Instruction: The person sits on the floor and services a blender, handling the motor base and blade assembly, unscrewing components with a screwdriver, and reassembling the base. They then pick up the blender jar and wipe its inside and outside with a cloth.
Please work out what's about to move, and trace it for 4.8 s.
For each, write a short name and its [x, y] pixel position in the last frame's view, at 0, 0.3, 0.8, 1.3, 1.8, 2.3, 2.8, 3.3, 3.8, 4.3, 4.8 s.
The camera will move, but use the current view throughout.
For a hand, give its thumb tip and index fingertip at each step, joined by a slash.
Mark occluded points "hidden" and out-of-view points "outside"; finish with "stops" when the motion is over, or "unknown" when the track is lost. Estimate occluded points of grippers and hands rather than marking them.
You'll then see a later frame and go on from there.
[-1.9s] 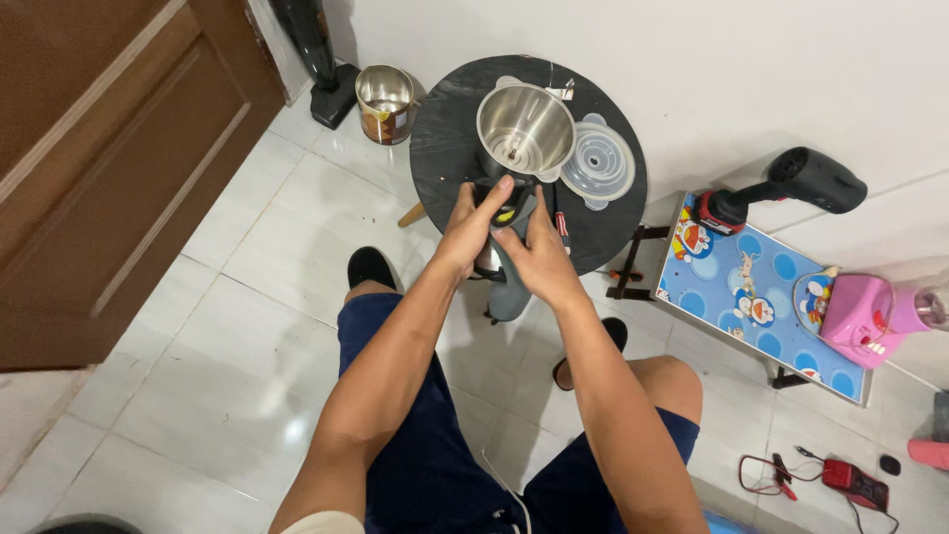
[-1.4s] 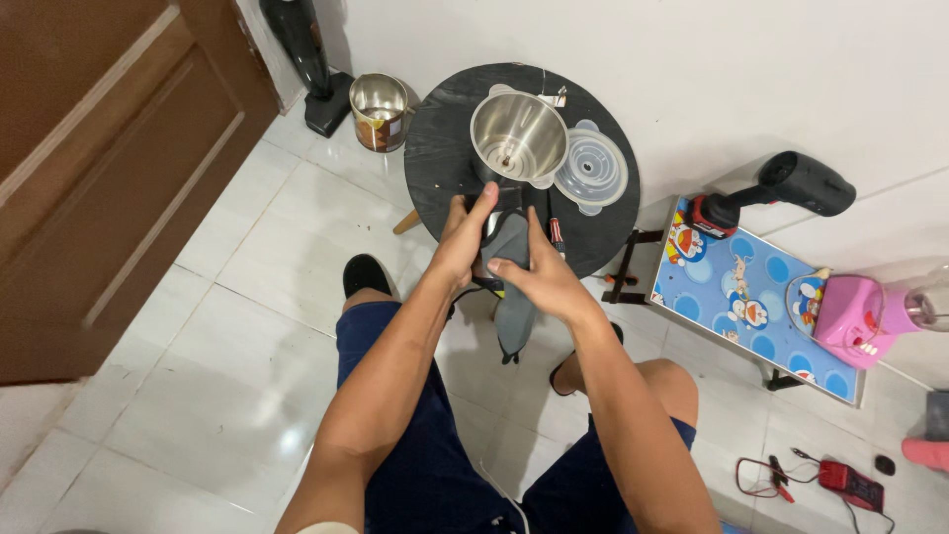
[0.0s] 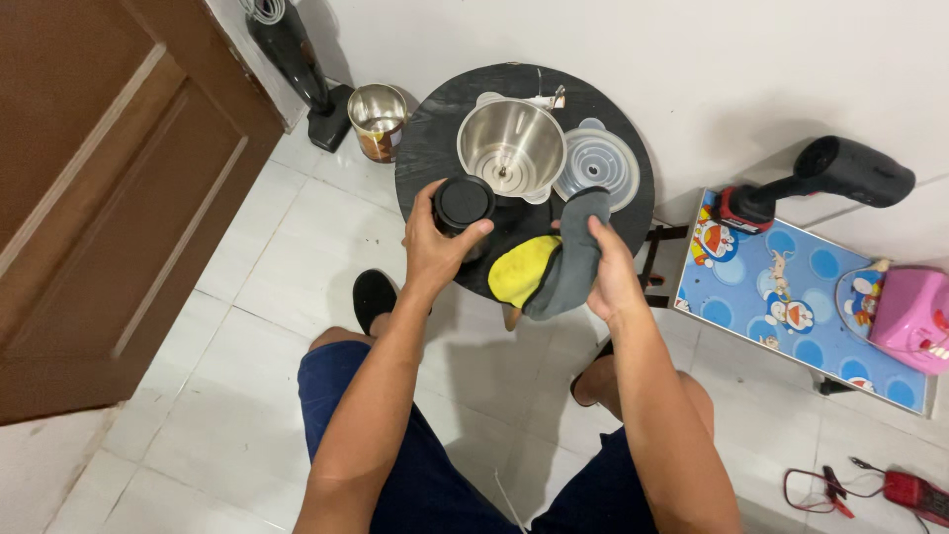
grey and yellow cloth: [552, 264] [556, 219] [519, 214] [577, 231] [573, 260] [532, 254] [528, 337] [757, 252] [537, 276] [527, 278] [516, 280]
stainless steel blender jar: [512, 148] [512, 148] [517, 144] [592, 146] [598, 202] [553, 195] [543, 242] [563, 271] [556, 307] [507, 359] [551, 315]
left hand: [488, 223]/[445, 182] [482, 227]/[444, 185] [480, 222]/[423, 180] [451, 206]/[422, 176] [467, 208]/[453, 166] [477, 218]/[464, 167] [492, 241]/[486, 207] [492, 242]/[506, 212] [517, 284]/[507, 224] [556, 312]/[544, 244] [473, 271]/[471, 214]
right hand: [593, 218]/[569, 213] [581, 168]/[593, 146] [536, 206]/[519, 183] [609, 244]/[590, 217] [603, 278]/[591, 246] [564, 270]/[547, 241] [571, 337]/[533, 300] [756, 281]/[781, 259] [535, 340]/[534, 325] [485, 321]/[474, 305] [513, 320]/[502, 270]

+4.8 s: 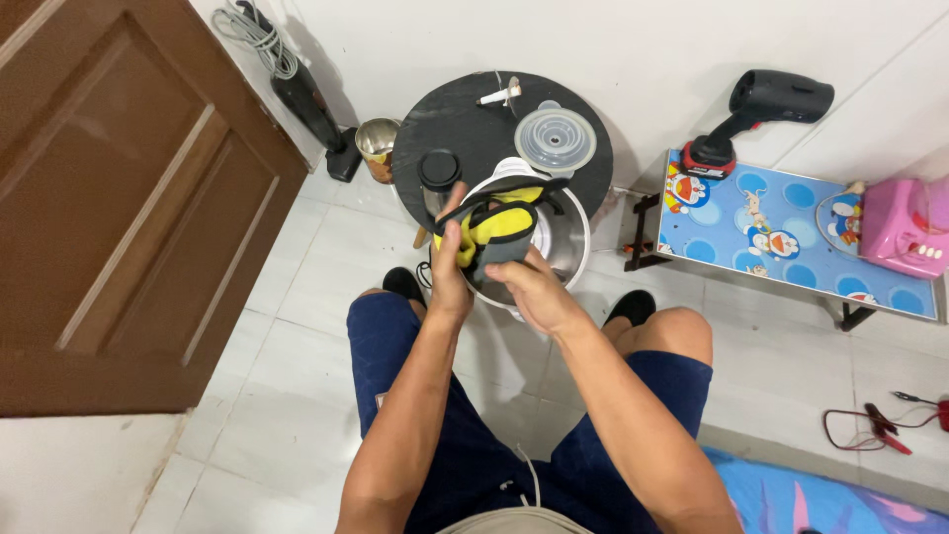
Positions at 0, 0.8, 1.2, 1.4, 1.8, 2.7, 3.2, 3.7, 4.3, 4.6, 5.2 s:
grey and yellow cloth: [497, 230] [496, 217] [512, 246] [527, 286] [542, 227] [514, 263] [535, 276] [526, 290] [536, 240] [551, 236] [578, 229]
stainless steel blender jar: [522, 242] [533, 213] [535, 215] [554, 217] [555, 233] [549, 242] [580, 198] [555, 186] [555, 196] [565, 192] [554, 191]
left hand: [453, 217]/[452, 183] [507, 246]/[472, 171] [494, 213]/[484, 168] [517, 230]/[501, 173] [515, 250]/[501, 189] [535, 218]/[546, 174] [546, 210]/[534, 150] [523, 198]/[523, 135] [515, 189]/[520, 133] [526, 191]/[527, 138] [529, 194]/[512, 121]
right hand: [498, 262]/[485, 226] [523, 208]/[479, 210] [489, 308]/[501, 262] [556, 233]/[483, 226] [614, 194]/[525, 160] [496, 302]/[516, 212] [554, 199]/[522, 188] [492, 253]/[486, 237] [500, 319]/[510, 223] [476, 305]/[483, 224] [532, 254]/[515, 220]

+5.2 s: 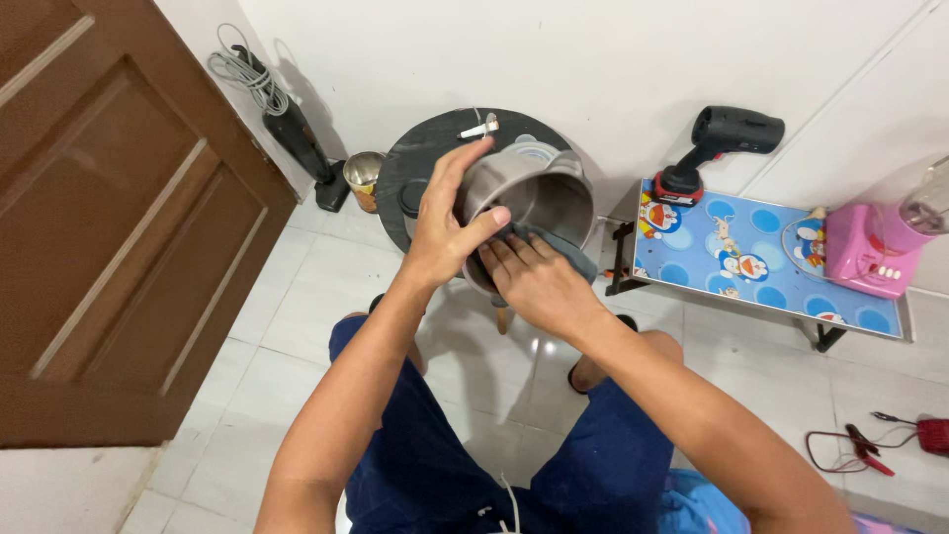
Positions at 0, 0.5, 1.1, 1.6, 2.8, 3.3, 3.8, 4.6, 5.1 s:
grey and yellow cloth: [552, 252] [567, 243] [529, 240] [552, 250] hidden [466, 222] [466, 226] [471, 231] [472, 233]
stainless steel blender jar: [526, 217] [524, 238] [526, 210] [502, 274] [543, 270] [542, 264] [542, 272] [546, 280] [546, 282]
left hand: [502, 219]/[484, 151] [511, 255]/[484, 181] [495, 238]/[456, 157] [504, 258]/[495, 208] [474, 241]/[519, 247] [508, 245]/[492, 220] [514, 249]/[496, 223] [525, 260]/[501, 227] [521, 259]/[499, 229]
right hand: [509, 277]/[491, 245] [532, 306]/[511, 239] [509, 272]/[496, 247] [505, 349]/[507, 254] [569, 214]/[547, 222] [525, 277]/[530, 264] [515, 265]/[526, 262] [519, 275]/[525, 270] [520, 276]/[526, 268]

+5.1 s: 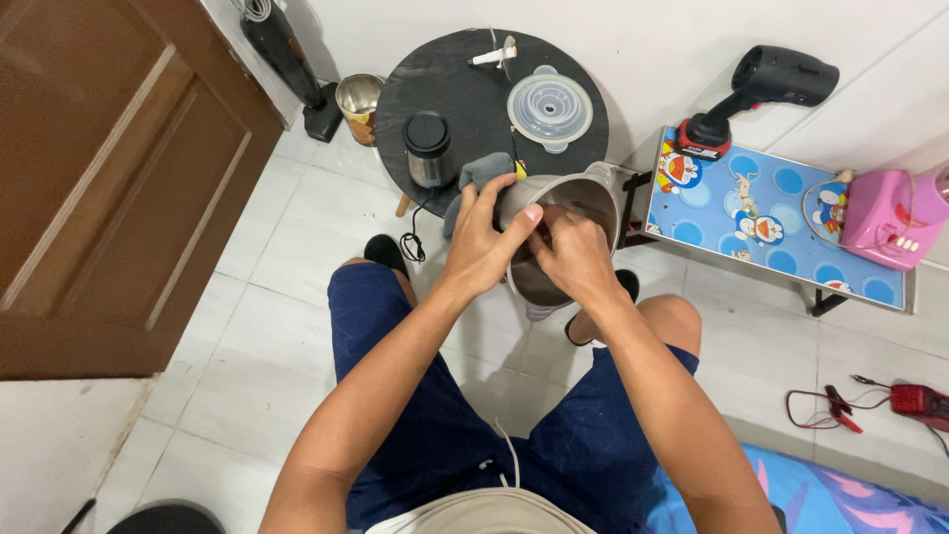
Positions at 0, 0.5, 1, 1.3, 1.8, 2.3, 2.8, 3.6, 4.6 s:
grey and yellow cloth: [483, 178] [481, 177] [483, 176] [483, 176] [481, 185] [478, 200] [471, 195] [622, 201] [533, 246]
stainless steel blender jar: [559, 237] [556, 236] [557, 237] [555, 238] [549, 246] [547, 241] [545, 245] [519, 236] [519, 212]
left hand: [535, 212]/[512, 175] [535, 212]/[509, 175] [536, 214]/[511, 176] [534, 214]/[510, 175] [524, 223]/[500, 177] [557, 275]/[499, 185] [533, 264]/[489, 183] [429, 197]/[486, 194] [477, 185]/[508, 204]
right hand: [530, 229]/[537, 220] [527, 236]/[542, 228] [525, 229]/[538, 224] [525, 230]/[535, 222] [521, 238]/[527, 228] [530, 247]/[525, 221] [514, 251]/[516, 233] [629, 190]/[598, 178] [514, 258]/[529, 222]

